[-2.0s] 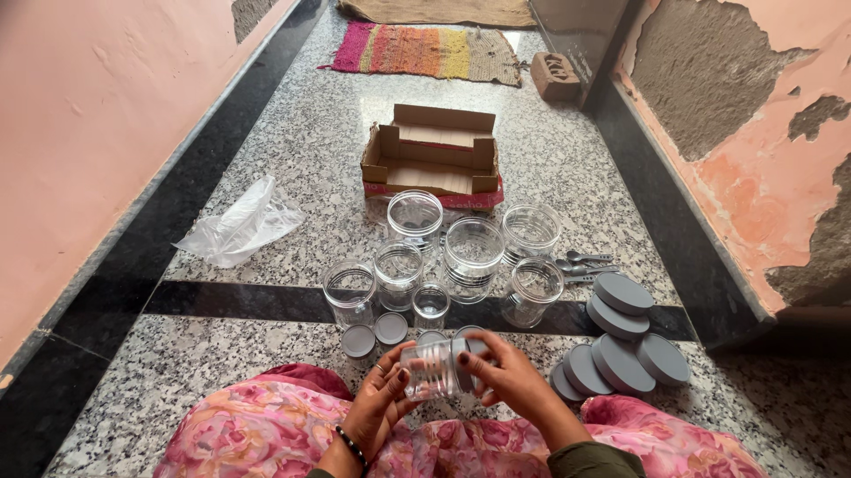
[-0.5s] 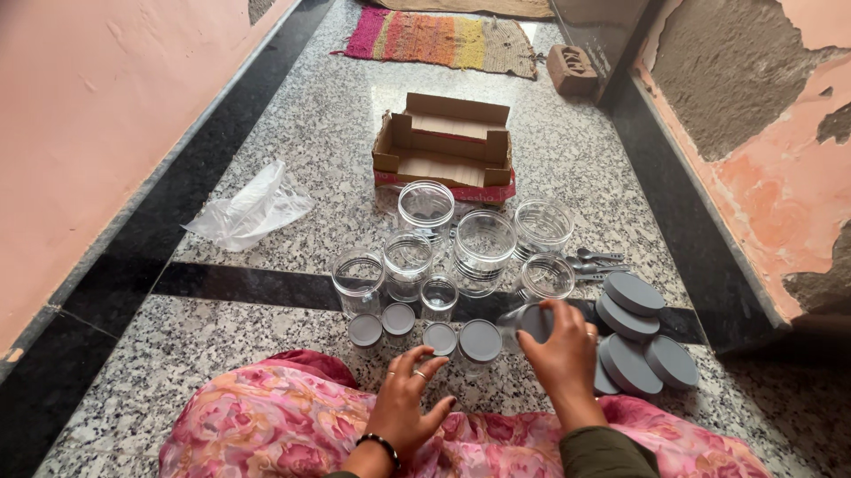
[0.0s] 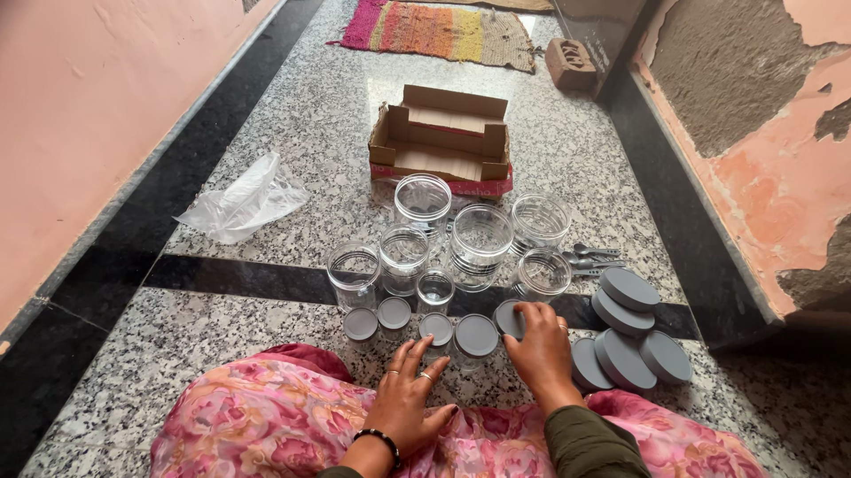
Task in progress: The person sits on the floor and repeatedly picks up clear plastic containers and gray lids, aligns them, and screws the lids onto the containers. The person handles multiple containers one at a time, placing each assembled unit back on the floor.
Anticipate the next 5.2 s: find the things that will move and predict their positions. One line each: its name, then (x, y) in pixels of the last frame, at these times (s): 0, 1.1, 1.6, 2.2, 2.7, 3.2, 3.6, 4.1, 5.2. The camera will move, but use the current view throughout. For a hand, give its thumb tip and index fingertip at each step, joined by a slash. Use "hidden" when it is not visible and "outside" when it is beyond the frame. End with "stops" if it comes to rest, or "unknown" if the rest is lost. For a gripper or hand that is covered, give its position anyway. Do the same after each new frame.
clear striped plastic jar: (403, 260) (403, 260) (403, 260) (403, 260) (403, 260) (403, 260) (393, 273) (467, 278) (445, 352)
large gray lid: (666, 357) (667, 362) (674, 354) (540, 254) (443, 246) (370, 241) (375, 244) (511, 269) (541, 348)
left hand: (453, 410)/(444, 360) (448, 402)/(442, 359) (446, 403)/(440, 359) (447, 403)/(441, 359) (450, 404)/(442, 362) (456, 400)/(445, 366) (462, 401)/(451, 365) (439, 376)/(409, 323) (418, 335)/(410, 308)
right hand: (506, 337)/(518, 306) (633, 333)/(666, 327) (657, 335)/(695, 329) (525, 271)/(554, 227) (441, 275)/(457, 214) (388, 268)/(380, 215) (390, 275)/(386, 222) (492, 301)/(526, 237) (528, 383)/(509, 299)

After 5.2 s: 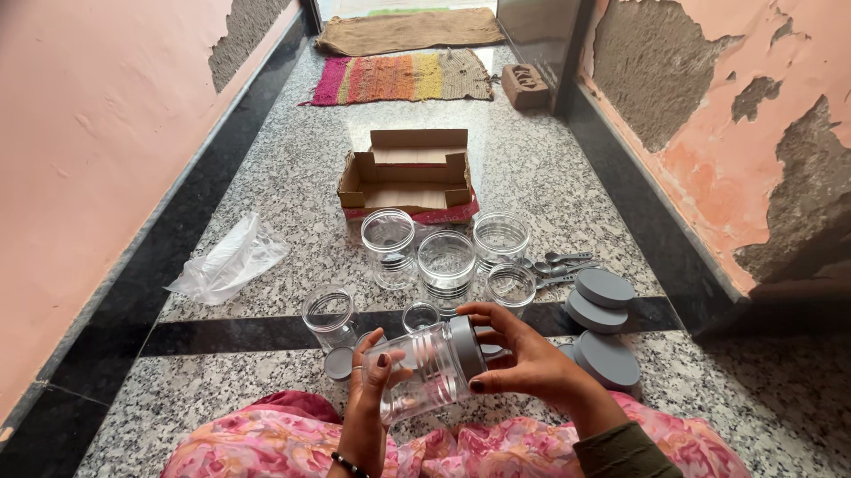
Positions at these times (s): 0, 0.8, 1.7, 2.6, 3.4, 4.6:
large gray lid: (467, 348) (456, 362) (463, 371) (452, 364) (464, 366) (469, 373)
right hand: (473, 384)/(457, 310) (462, 378)/(454, 326) (462, 359)/(460, 342) (463, 364)/(453, 321) (466, 345)/(456, 338) (461, 343)/(459, 345)

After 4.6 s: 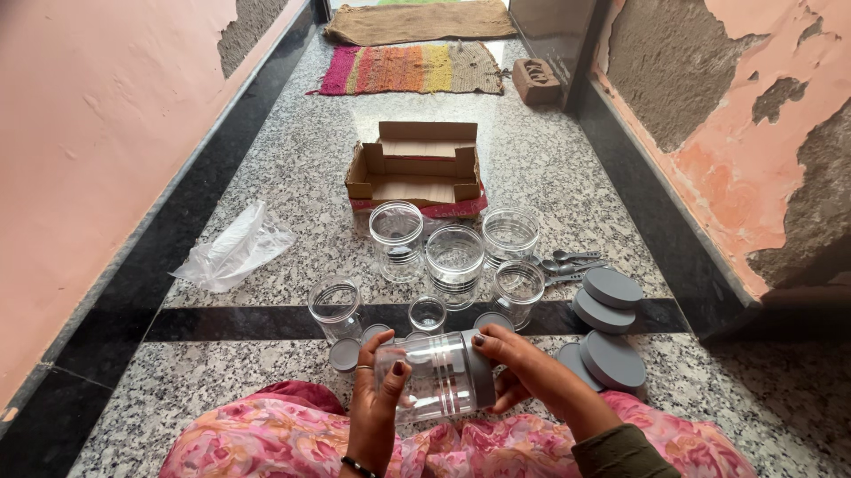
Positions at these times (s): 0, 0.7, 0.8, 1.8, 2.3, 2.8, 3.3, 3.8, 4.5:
clear striped plastic jar: (425, 377) (513, 362) (530, 368) (516, 388) stops
large gray lid: (479, 369) (544, 325) (555, 332) (518, 368) (515, 375) stops
small gray lid: hidden (558, 389) (558, 389) (558, 389) (558, 389) (558, 389) (558, 389) (547, 365) (533, 334)
left hand: (398, 362)/(389, 335) (451, 388)/(423, 348) (455, 403)/(431, 355) (435, 417)/(420, 363) (429, 424)/(415, 372) (430, 424)/(415, 374) (429, 424)/(415, 374) (429, 421)/(413, 371) (426, 411)/(411, 366)
right hand: (474, 339)/(470, 341) (523, 333)/(536, 304) (533, 345)/(553, 303) (511, 409)/(510, 339) (504, 419)/(506, 345) (570, 305)/(589, 288) (553, 359)/(553, 339) (556, 387)/(545, 360) (528, 350)/(536, 316)

